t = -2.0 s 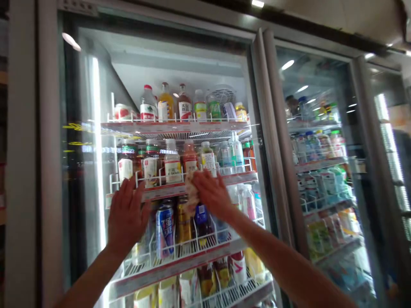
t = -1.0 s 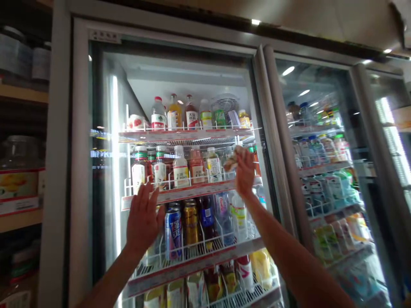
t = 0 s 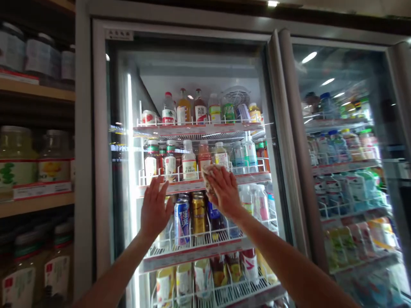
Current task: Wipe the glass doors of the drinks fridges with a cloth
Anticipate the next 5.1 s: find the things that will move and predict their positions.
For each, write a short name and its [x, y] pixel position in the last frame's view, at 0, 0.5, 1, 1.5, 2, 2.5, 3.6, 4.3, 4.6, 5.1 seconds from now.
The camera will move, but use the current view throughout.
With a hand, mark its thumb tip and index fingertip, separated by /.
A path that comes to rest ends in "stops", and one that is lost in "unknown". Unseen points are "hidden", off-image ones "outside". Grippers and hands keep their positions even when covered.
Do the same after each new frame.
beige cleaning cloth: [209, 178] [216, 171] [155, 164] [153, 158] [147, 160] [175, 171] [240, 199] [193, 171] [186, 167] [196, 161]
left hand: [172, 198]/[170, 181] [219, 183]/[220, 166] [175, 168]/[164, 151] [173, 168]/[168, 151] [160, 172]/[151, 156] [186, 182]/[183, 165] [227, 207]/[229, 194] [202, 184]/[200, 167] [206, 183]/[204, 165] [211, 175]/[211, 159]
right hand: [219, 181]/[216, 167] [218, 187]/[221, 167] [243, 185]/[242, 170] [243, 183]/[243, 168] [244, 183]/[242, 170] [244, 187]/[243, 172] [255, 210]/[251, 192] [256, 201]/[258, 187] stops

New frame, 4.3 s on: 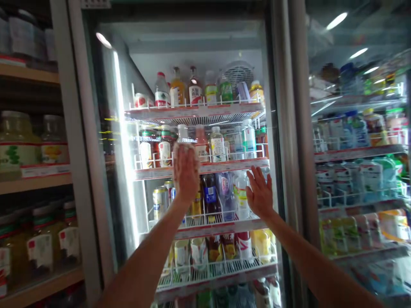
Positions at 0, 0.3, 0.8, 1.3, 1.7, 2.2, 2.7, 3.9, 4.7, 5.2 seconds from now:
beige cleaning cloth: [181, 154] [171, 150] [183, 143] [173, 145] [142, 154] [172, 152] [226, 139] [221, 172] [193, 188] [194, 187]
left hand: [191, 168]/[187, 150] [194, 166]/[190, 148] [200, 158]/[199, 141] [198, 158]/[198, 140] [164, 160]/[154, 144] [157, 181]/[137, 159] [157, 177]/[143, 159] [153, 200]/[138, 185] stops
right hand: [248, 186]/[249, 172] [249, 187]/[250, 173] [249, 187]/[250, 172] [249, 188]/[250, 173] [250, 189]/[251, 175] [160, 168]/[161, 149] [226, 149]/[226, 131] [219, 182]/[217, 165] [201, 203]/[192, 189] [200, 198]/[189, 185]

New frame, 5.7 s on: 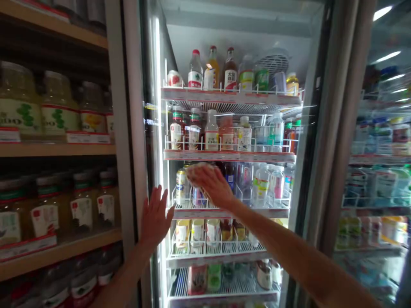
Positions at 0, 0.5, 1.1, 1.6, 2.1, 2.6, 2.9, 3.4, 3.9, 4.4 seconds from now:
beige cleaning cloth: [196, 171] [166, 157] [155, 134] [237, 112] [302, 95] [310, 94] [285, 101] [295, 104] [295, 101] [255, 108]
left hand: [172, 206]/[167, 189] [148, 216]/[143, 197] [159, 195]/[151, 175] [137, 170]/[129, 146] [215, 115]/[209, 98] [224, 123]/[219, 106] [225, 124]/[219, 105] [224, 124]/[218, 106] [225, 125]/[218, 107] [226, 126]/[226, 105]
right hand: [201, 186]/[190, 176] [176, 176]/[161, 165] [96, 134]/[73, 111] unknown

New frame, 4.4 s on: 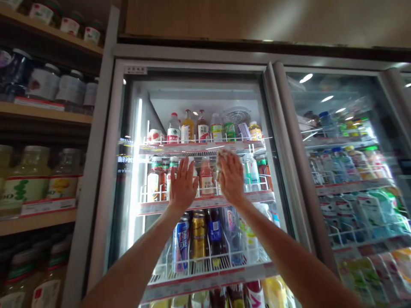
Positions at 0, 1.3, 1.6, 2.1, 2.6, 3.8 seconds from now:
beige cleaning cloth: [223, 159] [208, 161] [166, 155] [148, 156] [151, 155] [196, 166]
left hand: [198, 178]/[195, 161] [215, 171]/[216, 157] [184, 164]/[181, 150] [167, 160]/[160, 148] [171, 160]/[166, 147] [195, 175]/[196, 162]
right hand: [227, 169]/[227, 154] [241, 169]/[242, 154] [240, 168]/[241, 155] [240, 168]/[240, 156] stops

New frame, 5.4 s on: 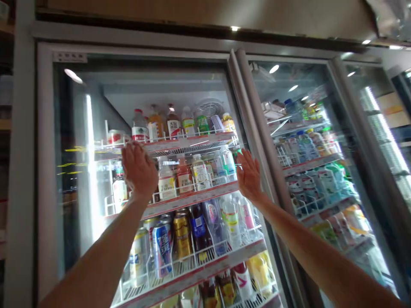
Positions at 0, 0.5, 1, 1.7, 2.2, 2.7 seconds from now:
beige cleaning cloth: hidden [202, 152] [234, 201] [182, 188] [175, 214] [161, 235]
right hand: [238, 168]/[236, 153] [256, 180]/[254, 164] [267, 188]/[263, 171] [217, 192]/[210, 178] [213, 196]/[206, 184] [213, 197]/[205, 184]

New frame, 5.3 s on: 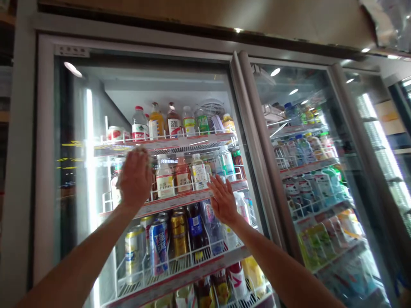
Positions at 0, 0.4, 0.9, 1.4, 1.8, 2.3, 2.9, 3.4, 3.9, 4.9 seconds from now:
beige cleaning cloth: hidden [178, 173] [183, 176] [193, 163] [224, 182] [224, 205] [146, 213] [121, 238] [120, 241] [116, 248]
right hand: [213, 198]/[206, 184] [214, 197]/[208, 183] [216, 196]/[211, 180] [243, 188]/[241, 172] [262, 190]/[260, 174] [249, 198]/[245, 182] [208, 213]/[201, 198] [183, 227]/[173, 214] [181, 235]/[182, 213] [211, 232]/[205, 217]

